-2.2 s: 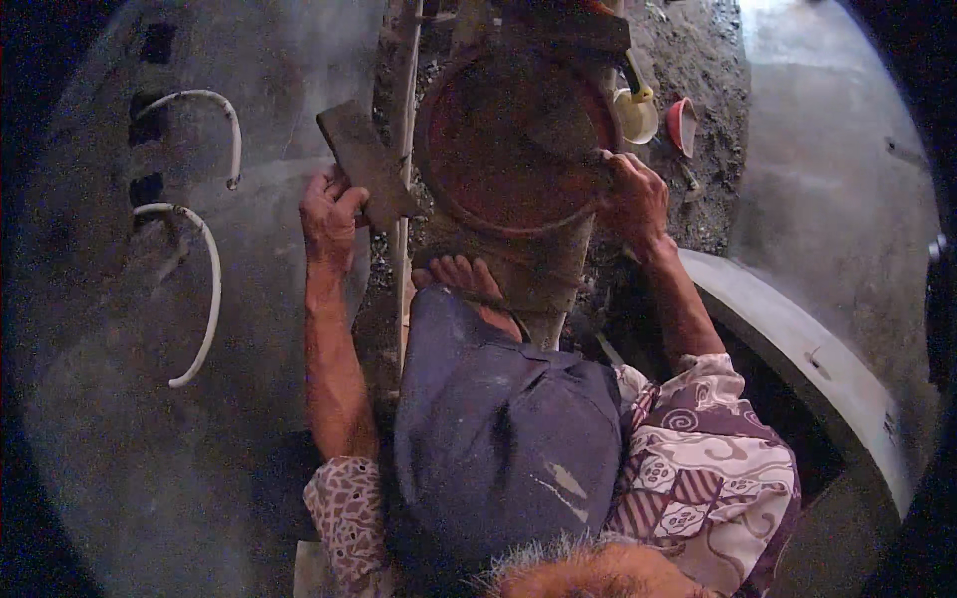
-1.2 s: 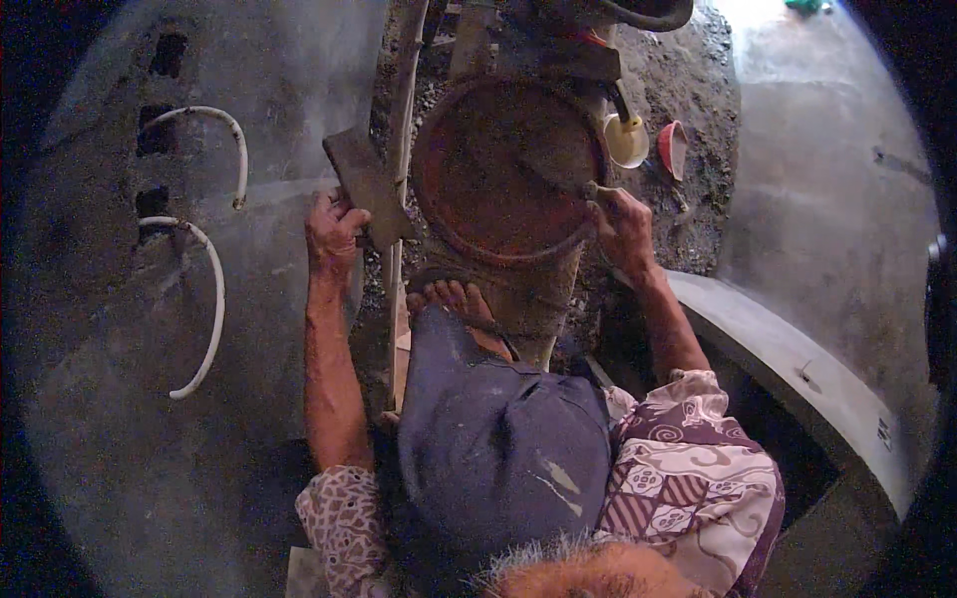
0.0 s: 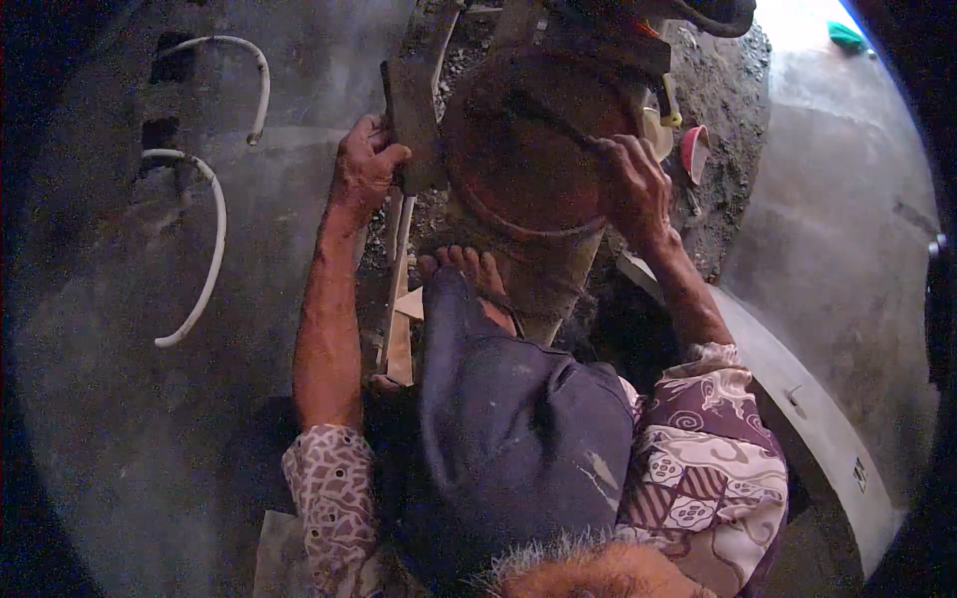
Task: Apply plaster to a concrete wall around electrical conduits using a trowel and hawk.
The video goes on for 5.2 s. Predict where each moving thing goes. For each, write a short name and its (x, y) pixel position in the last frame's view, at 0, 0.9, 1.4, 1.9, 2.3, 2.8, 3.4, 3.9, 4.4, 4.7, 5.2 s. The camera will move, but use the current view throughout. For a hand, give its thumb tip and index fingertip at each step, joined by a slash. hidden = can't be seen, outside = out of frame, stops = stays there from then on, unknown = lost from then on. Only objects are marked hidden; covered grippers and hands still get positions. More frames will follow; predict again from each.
rectangular wooden plastering hawk: (414, 124) (505, 145) (494, 148) (447, 100) (400, 120) (412, 143) (411, 142) (413, 119) (423, 121) (422, 123) (482, 144)
metal trowel: (546, 117) (569, 110) (547, 149) (540, 159) (566, 171) (615, 116) (550, 101) (522, 147) (501, 145) (498, 142) (547, 140)
left hand: (405, 143)/(399, 124) (451, 157)/(451, 136) (454, 152)/(476, 166) (450, 133)/(444, 96) (398, 140)/(387, 111) (406, 165)/(402, 138) (403, 160)/(402, 135) (402, 138)/(396, 112) (406, 136)/(408, 108) (406, 139)/(409, 106) (460, 159)/(470, 127)
right hand: (612, 167)/(602, 138) (582, 170)/(598, 143) (589, 189)/(590, 168) (582, 207)/(573, 203) (589, 207)/(599, 194) (606, 156)/(613, 131) (578, 130)/(576, 108) (577, 168)/(575, 150) (546, 157)/(550, 143) (543, 151)/(548, 139) (591, 189)/(596, 173)

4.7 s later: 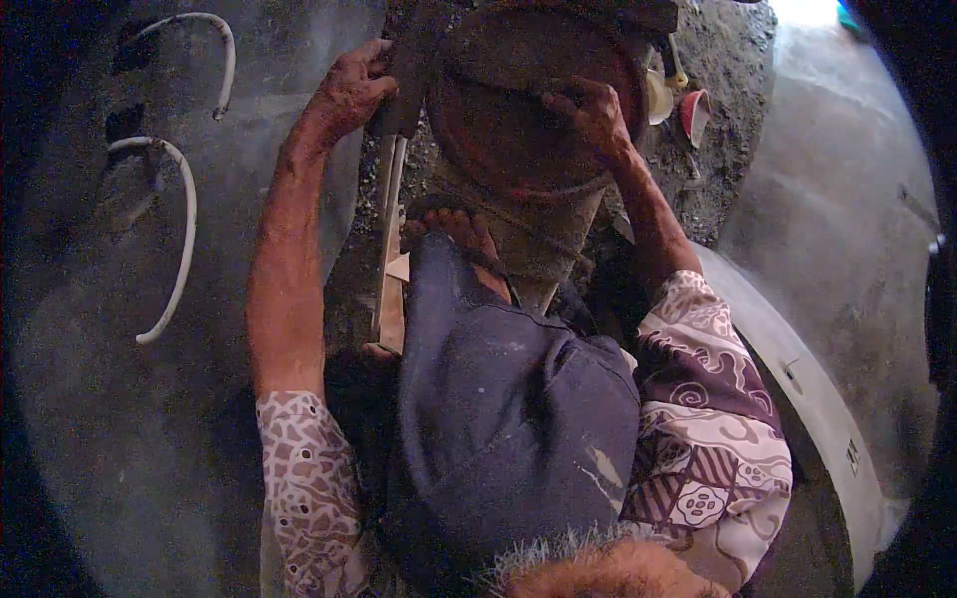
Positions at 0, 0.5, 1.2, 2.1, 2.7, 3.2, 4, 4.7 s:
rectangular wooden plastering hawk: (411, 63) (479, 79) (528, 63) (595, 56) (598, 60) (510, 12) (506, 19) (429, 19)
metal trowel: (496, 85) (554, 75) (632, 64) (623, 69) (689, 100) (608, 91) (582, 31) outside
left hand: (394, 79)/(398, 46) (453, 94)/(465, 62) (497, 91)/(513, 51) (541, 102)/(532, 30) (560, 99)/(563, 41) (507, 73)/(513, 10) (484, 74)/(477, 4) (437, 67)/(417, 11)
right hand: (547, 95)/(552, 84) (604, 131)/(610, 113) (644, 138)/(652, 127) (630, 140)/(632, 131) (658, 181)/(696, 166) (640, 190)/(653, 169) (599, 114)/(619, 97) outside

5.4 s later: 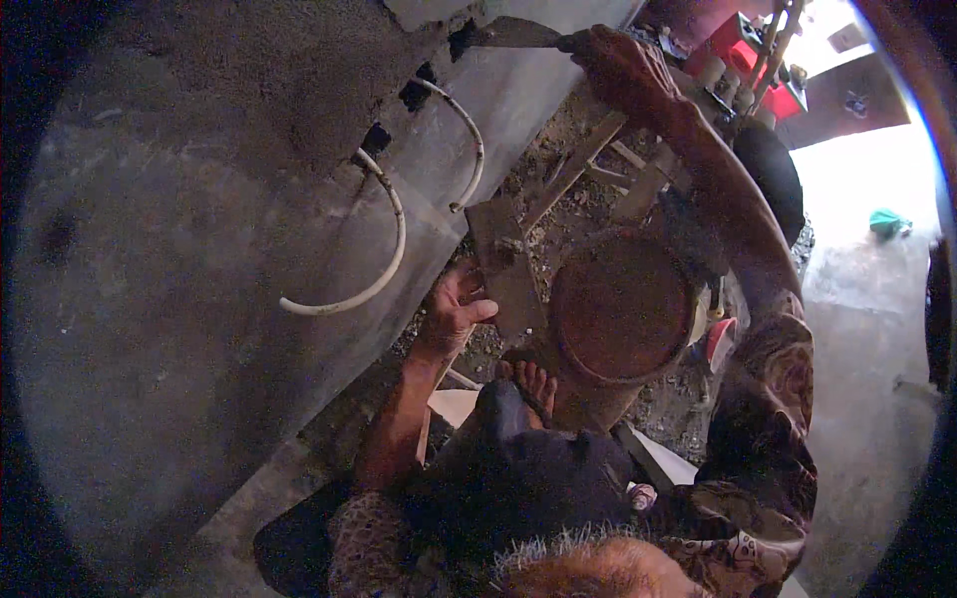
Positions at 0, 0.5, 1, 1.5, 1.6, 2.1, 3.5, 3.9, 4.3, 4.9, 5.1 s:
rectangular wooden plastering hawk: (505, 269) (494, 272) (486, 263) (491, 265) (502, 265) (518, 250) (536, 181) (522, 175) (494, 222) (478, 223) (475, 223)
metal trowel: (519, 34) (460, 8) (473, 14) (486, 20) (489, 22) hidden (575, 219) (572, 196) (562, 98) (487, 41) (456, 31)
left hand: (492, 306)/(494, 256) (491, 309)/(485, 259) (491, 304)/(489, 255) (488, 305)/(482, 258) (495, 303)/(490, 256) (496, 289)/(493, 233) (531, 245)/(528, 186) (479, 232)/(497, 173) (475, 270)/(466, 220) stops
right hand: (580, 56)/(569, 41) outside outside outside outside (659, 59)/(655, 41) (622, 275)/(617, 267) (634, 235)/(634, 219) (609, 150)/(611, 124) (537, 53)/(535, 46) (529, 39)/(522, 30)

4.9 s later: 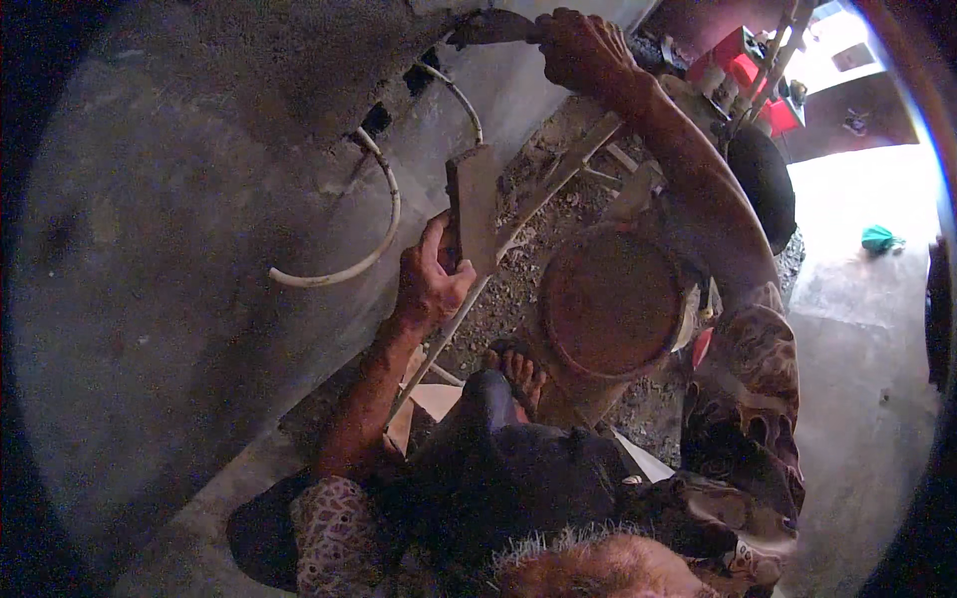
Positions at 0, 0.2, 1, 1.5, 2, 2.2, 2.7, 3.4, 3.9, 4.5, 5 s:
rectangular wooden plastering hawk: (476, 209) (473, 209) (474, 209) (481, 177) (497, 214) (500, 214) (473, 223) (436, 186) (390, 228) (245, 353) (251, 351)
metal trowel: (498, 28) (468, 16) hidden hidden (542, 194) (606, 211) (551, 225) (520, 214) (467, 114) (396, 74) (365, 27)
left hand: (467, 257)/(461, 208) (466, 254)/(457, 208) (471, 251)/(462, 208) (480, 221)/(474, 168) (463, 245)/(489, 191) (455, 255)/(481, 199) (438, 258)/(461, 199) (436, 244)/(424, 167) (363, 287)/(366, 207) (255, 406)/(229, 346) (259, 407)/(232, 344)
right hand: (547, 44)/(546, 36) (540, 29)/(535, 20) outside (638, 26)/(638, 30) (610, 209)/(599, 220) (654, 255)/(651, 245) (597, 289)/(594, 268) (584, 292)/(584, 265) (539, 192)/(544, 163) (512, 77)/(495, 64) (457, 4)/outside

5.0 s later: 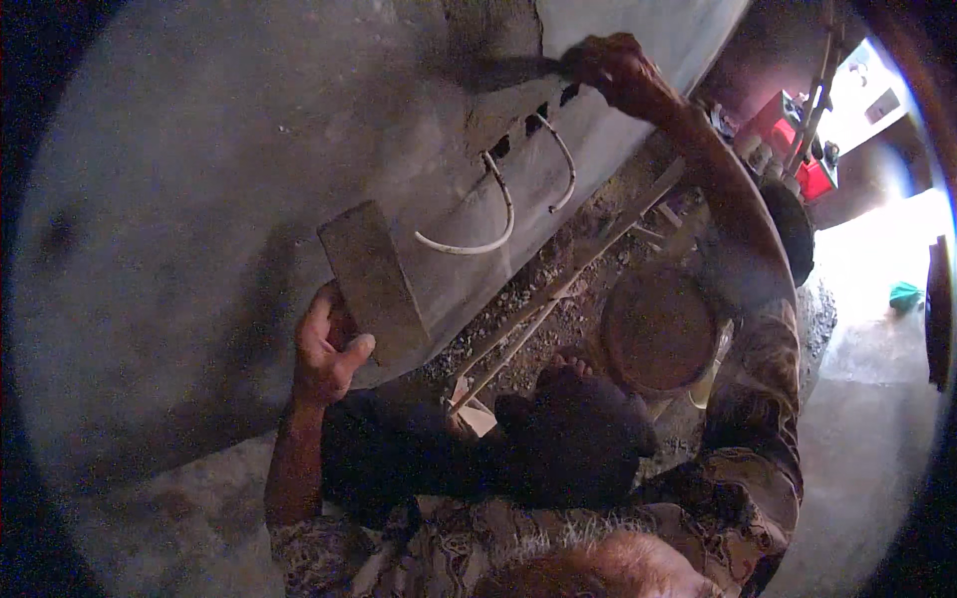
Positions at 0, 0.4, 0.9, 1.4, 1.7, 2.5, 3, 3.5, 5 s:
rectangular wooden plastering hawk: (374, 287) (366, 295) (364, 289) (449, 255) (501, 231) (568, 245) (553, 300) (584, 285) (584, 291)
metal trowel: (511, 70) (503, 35) (531, 73) (523, 135) (517, 177) (651, 267) (629, 390) (656, 310) (697, 304)
left hand: (366, 336)/(354, 279) (368, 349)/(342, 283) (363, 342)/(342, 279) (423, 295)/(424, 239) (463, 252)/(479, 207) (493, 202)/(506, 195) (548, 315)/(549, 292) (578, 308)/(580, 284) (570, 305)/(578, 277)
right hand: (574, 68)/(567, 59) (561, 31)/(540, 20) (603, 54)/(577, 51) (620, 91)/(609, 80) (568, 216)/(567, 226) (673, 316)/(681, 299) (612, 434)/(629, 423) (644, 356)/(659, 353) (736, 292)/(732, 277)

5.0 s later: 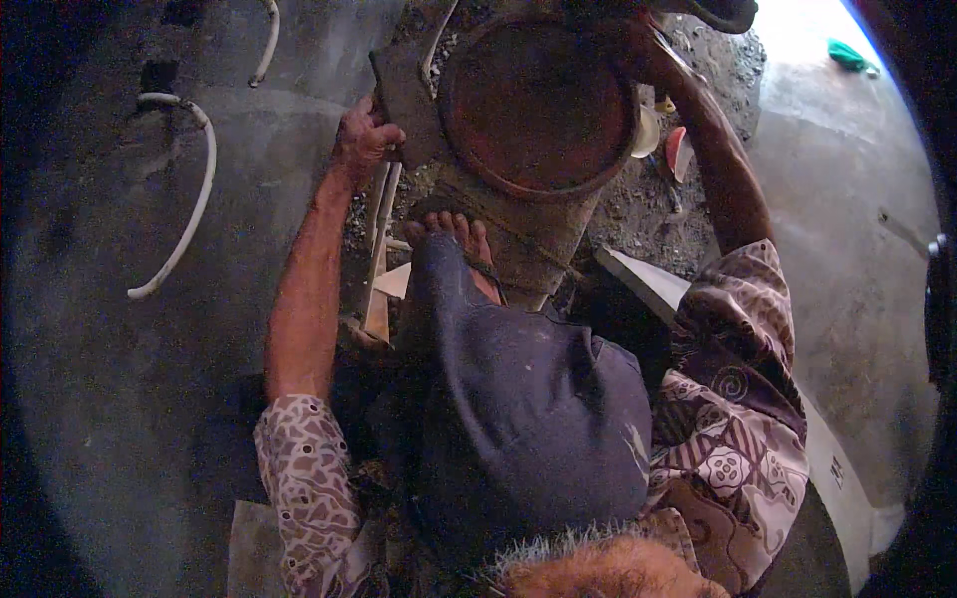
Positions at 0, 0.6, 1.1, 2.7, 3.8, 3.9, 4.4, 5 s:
rectangular wooden plastering hawk: (410, 105) (403, 111) (456, 76) (479, 29) (115, 472) (123, 467) (140, 451) (145, 468)
metal trowel: (565, 60) (536, 60) (541, 97) (543, 96) (258, 8) (262, 3) outside hidden
left hand: (399, 128)/(399, 92) (388, 136)/(388, 101) (434, 101)/(437, 72) (477, 96)/(470, 34) (146, 453)/(124, 465) (146, 460)/(126, 474) (158, 453)/(153, 465) (164, 471)/(167, 492)
right hand: (611, 37)/(601, 22) (565, 42)/(548, 33) (607, 88)/(594, 69) (587, 163)/(594, 140) (371, 1)/outside outside unknown

